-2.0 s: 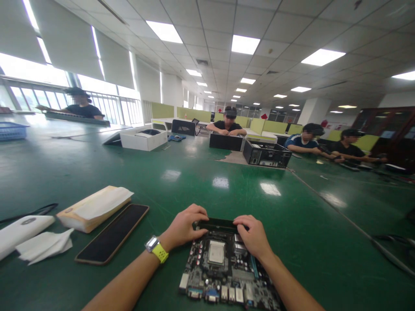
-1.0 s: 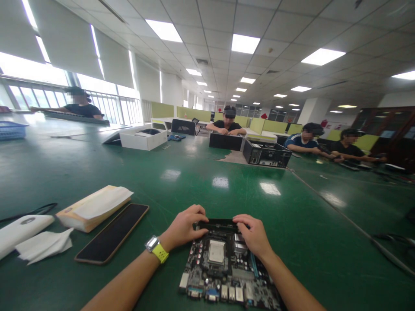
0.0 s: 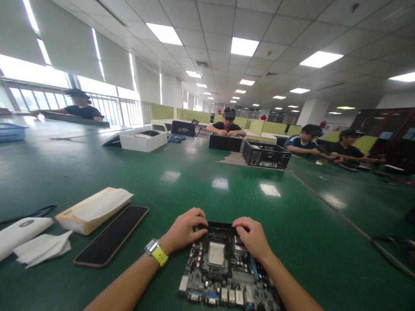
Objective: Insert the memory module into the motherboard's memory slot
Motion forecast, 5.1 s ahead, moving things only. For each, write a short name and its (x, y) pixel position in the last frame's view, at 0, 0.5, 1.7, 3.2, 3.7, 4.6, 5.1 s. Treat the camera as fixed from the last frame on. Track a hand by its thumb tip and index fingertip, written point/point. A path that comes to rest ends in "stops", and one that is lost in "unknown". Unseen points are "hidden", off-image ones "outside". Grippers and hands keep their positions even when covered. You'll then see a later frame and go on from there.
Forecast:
black motherboard: (227, 266) (227, 266) (227, 266) (283, 210) (267, 231) (231, 261) (229, 269)
green memory module: (220, 225) (219, 226) (220, 226) (265, 197) (265, 197) (222, 226) (220, 229)
left hand: (209, 230)/(211, 228) (209, 226)/(210, 229) (210, 226)/(211, 227) (203, 211)/(204, 213) (205, 216)/(208, 216) (211, 229)/(213, 227) (212, 229)/(211, 231)
right hand: (241, 226)/(235, 228) (237, 228)/(233, 232) (236, 227)/(232, 227) (257, 219)/(260, 216) (234, 230)/(233, 227) (235, 231)/(232, 229) (235, 232)/(234, 235)

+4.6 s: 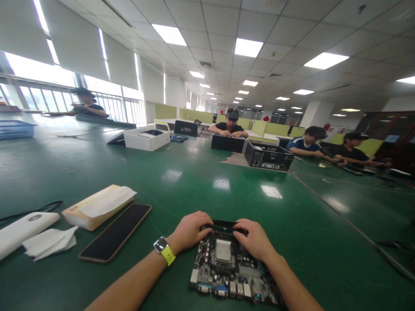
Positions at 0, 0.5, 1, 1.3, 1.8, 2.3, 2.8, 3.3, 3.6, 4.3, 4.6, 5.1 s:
left hand: (213, 229)/(215, 227) (214, 229)/(213, 231) (213, 227)/(214, 224) (212, 226)/(212, 227) (212, 226)/(210, 228) (213, 226)/(211, 229) (213, 226)/(211, 228) (211, 221)/(213, 216) (211, 219)/(211, 224) (210, 221)/(211, 222) (211, 220)/(212, 224) (210, 227)/(211, 222)

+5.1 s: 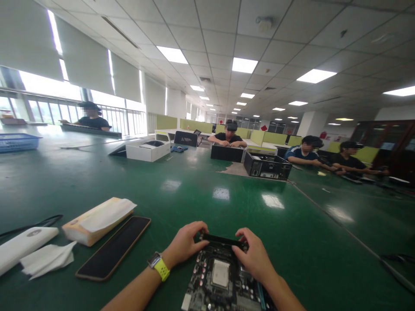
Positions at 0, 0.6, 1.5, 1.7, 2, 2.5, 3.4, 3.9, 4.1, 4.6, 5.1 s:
right hand: (239, 244)/(237, 235) (238, 243)/(236, 248) (237, 243)/(234, 246) (237, 244)/(234, 245) (237, 244)/(233, 245) (236, 248)/(234, 248) stops

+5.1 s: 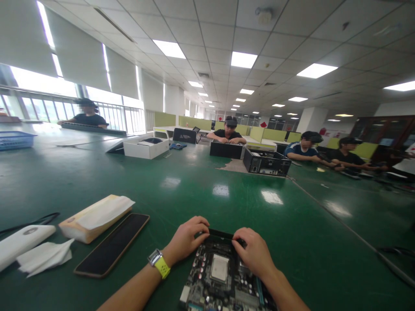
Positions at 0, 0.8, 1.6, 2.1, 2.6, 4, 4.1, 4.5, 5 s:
black motherboard: (229, 277) (229, 277) (229, 277) (229, 277) (235, 274) (319, 245) (318, 244) (274, 243) (238, 247)
green memory module: (221, 235) (221, 235) (221, 235) (220, 236) (299, 220) stops
left hand: (210, 233)/(211, 236) (210, 236)/(212, 238) (210, 233)/(213, 237) (210, 235)/(213, 236) (203, 217)/(206, 214) (203, 218)/(205, 218) (203, 218)/(206, 219) (206, 220)/(208, 222) (212, 240)/(217, 218)
right hand: (238, 239)/(235, 242) (238, 239)/(235, 242) (238, 239)/(235, 242) (237, 238)/(235, 241) (192, 294)/(194, 264) (270, 223)/(273, 220) (270, 223)/(272, 222) (237, 239)/(235, 243) (248, 228)/(243, 229)

